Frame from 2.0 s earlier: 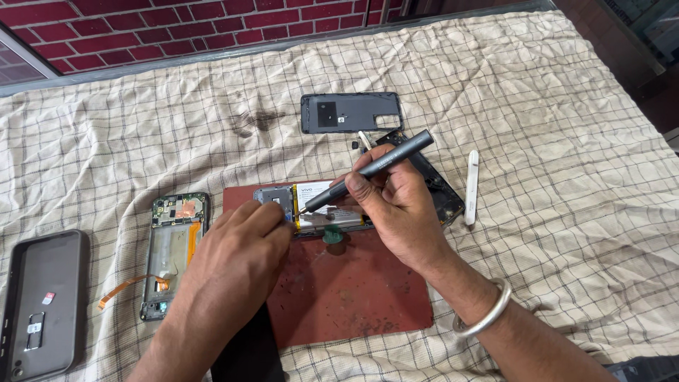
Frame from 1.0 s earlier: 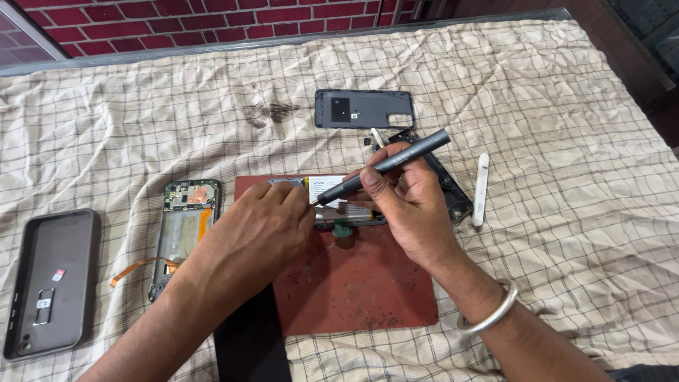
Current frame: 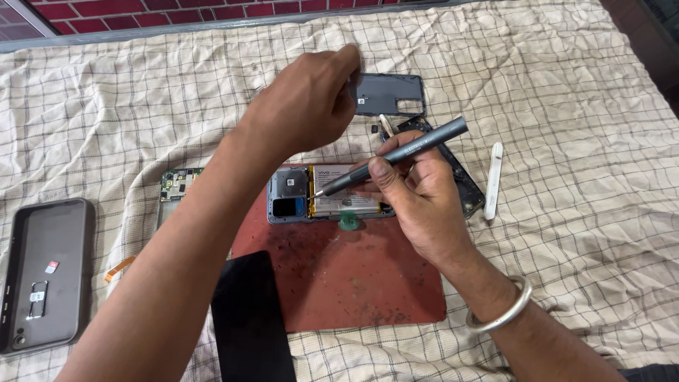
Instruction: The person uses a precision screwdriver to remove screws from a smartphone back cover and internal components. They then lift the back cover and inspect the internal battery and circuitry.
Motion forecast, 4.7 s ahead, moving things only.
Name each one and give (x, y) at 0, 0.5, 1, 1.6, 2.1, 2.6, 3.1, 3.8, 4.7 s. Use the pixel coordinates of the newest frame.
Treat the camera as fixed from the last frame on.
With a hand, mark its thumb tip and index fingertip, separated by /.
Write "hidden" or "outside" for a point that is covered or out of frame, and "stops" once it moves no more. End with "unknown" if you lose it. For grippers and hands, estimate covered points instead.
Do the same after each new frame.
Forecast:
left hand: (345, 88)/(346, 82) (344, 84)/(351, 77) (339, 78)/(349, 85) (298, 173)/(295, 172) (298, 173)/(295, 174) (290, 173)/(290, 170) (303, 171)/(289, 171) (348, 97)/(347, 92) (322, 106)/(327, 106)

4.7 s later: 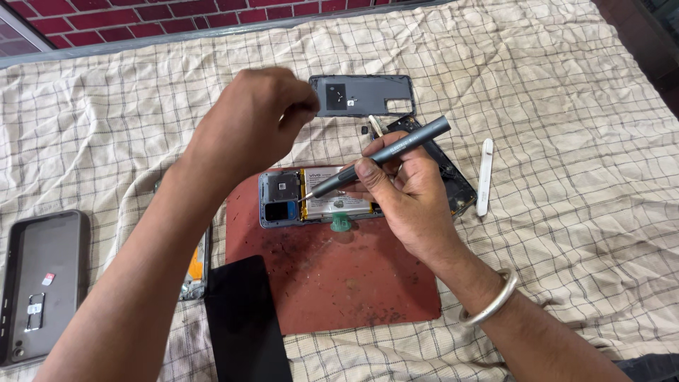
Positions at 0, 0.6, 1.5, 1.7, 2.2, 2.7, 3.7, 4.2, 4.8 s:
grey precision screwdriver: (377, 159) (376, 158) (374, 158) (374, 148) (301, 111) (283, 118) (276, 119) (253, 125) (266, 118)
left hand: (306, 109)/(311, 108) (264, 185)/(264, 185) (262, 185)/(262, 183) (257, 185)/(263, 158) (262, 209)/(255, 175) (257, 201)/(254, 175) (256, 204)/(254, 176) (256, 202)/(252, 176) (250, 201)/(255, 176)
right hand: (363, 164)/(363, 156) (359, 166)/(363, 156) (356, 166)/(358, 158) (354, 158)/(357, 147) (272, 135)/(289, 111) (261, 143)/(272, 117) (253, 146)/(260, 117) (233, 157)/(236, 135) (245, 145)/(254, 126)

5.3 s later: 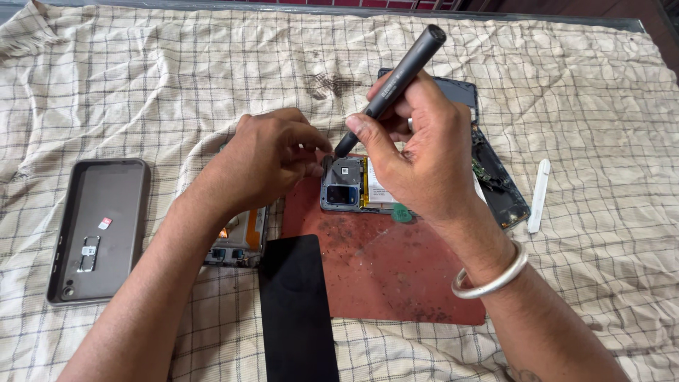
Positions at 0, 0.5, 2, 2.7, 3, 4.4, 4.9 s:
grey precision screwdriver: (386, 95) (406, 84) (422, 87) (440, 79) (488, 62) (437, 92) (419, 104)
left hand: (316, 163)/(327, 151) (325, 172)/(325, 169) (314, 160)/(315, 160) (323, 156)/(332, 160) (354, 103)/(361, 100) (340, 168)/(343, 163) (320, 183)/(327, 185)
right hand: (353, 114)/(369, 99) (373, 104)/(392, 91) (389, 105)/(409, 91) (406, 94)/(428, 80) (448, 74)/(471, 63) (414, 103)/(420, 96) (396, 113)/(405, 104)

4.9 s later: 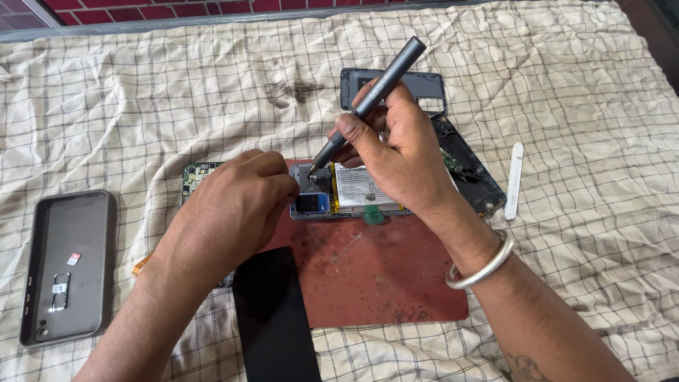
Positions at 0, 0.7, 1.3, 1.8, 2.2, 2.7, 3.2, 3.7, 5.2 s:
grey precision screwdriver: (366, 106) (367, 108) (370, 106) (456, 60) (518, 40) (534, 37) (523, 41) (517, 44) (644, 2)
opened blue smartphone with white battery: (353, 190) (353, 190) (353, 190) (353, 190) (353, 190) (353, 190) (348, 191) (349, 189) (445, 124)
left hand: (281, 197)/(289, 197) (281, 190)/(280, 193) (280, 177)/(269, 181) (316, 124)/(327, 102) (377, 74)/(382, 69) (382, 80)/(386, 70) (360, 207)/(349, 153) (353, 214)/(347, 160) (423, 120)/(441, 129)
right hand: (343, 119)/(354, 108) (346, 117)/(357, 110) (348, 114)/(359, 106) (431, 62)/(442, 57) (485, 41)/(497, 37) (501, 37)/(514, 31) (495, 40)/(504, 37) (490, 45)/(500, 40) outside

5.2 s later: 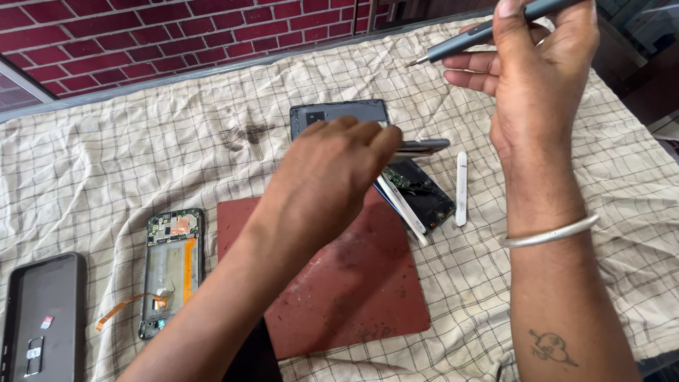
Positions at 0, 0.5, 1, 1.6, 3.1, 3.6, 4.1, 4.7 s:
grey precision screwdriver: (501, 28) (493, 62) (449, 127) (440, 136) stops
opened blue smartphone with white battery: (384, 146) (395, 164) (389, 176) (397, 164) (384, 214) (382, 215) (381, 215) (376, 208)
left hand: (356, 148)/(374, 154) (398, 177)/(403, 171) (368, 190)/(379, 189) (386, 181)/(399, 171) (334, 182)/(339, 143) (331, 182)/(335, 147) (329, 181)/(334, 150) (322, 180)/(330, 153)
right hand: outside (483, 50)/(478, 66) (436, 124)/(443, 132) (443, 95)/(458, 96) (393, 202)/(380, 146) (381, 204)/(378, 143) (379, 206)/(380, 142) (372, 207)/(386, 135)

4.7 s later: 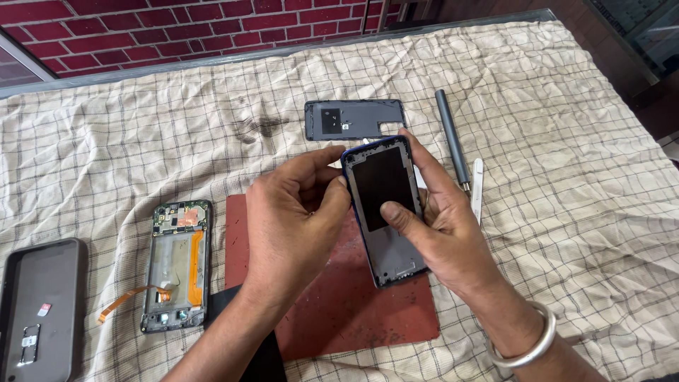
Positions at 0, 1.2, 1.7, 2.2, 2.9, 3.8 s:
left hand: (335, 179)/(345, 152) (348, 174)/(355, 155) (343, 174)/(352, 160) (340, 178)/(349, 166) (335, 183)/(338, 169) (336, 175)/(345, 176)

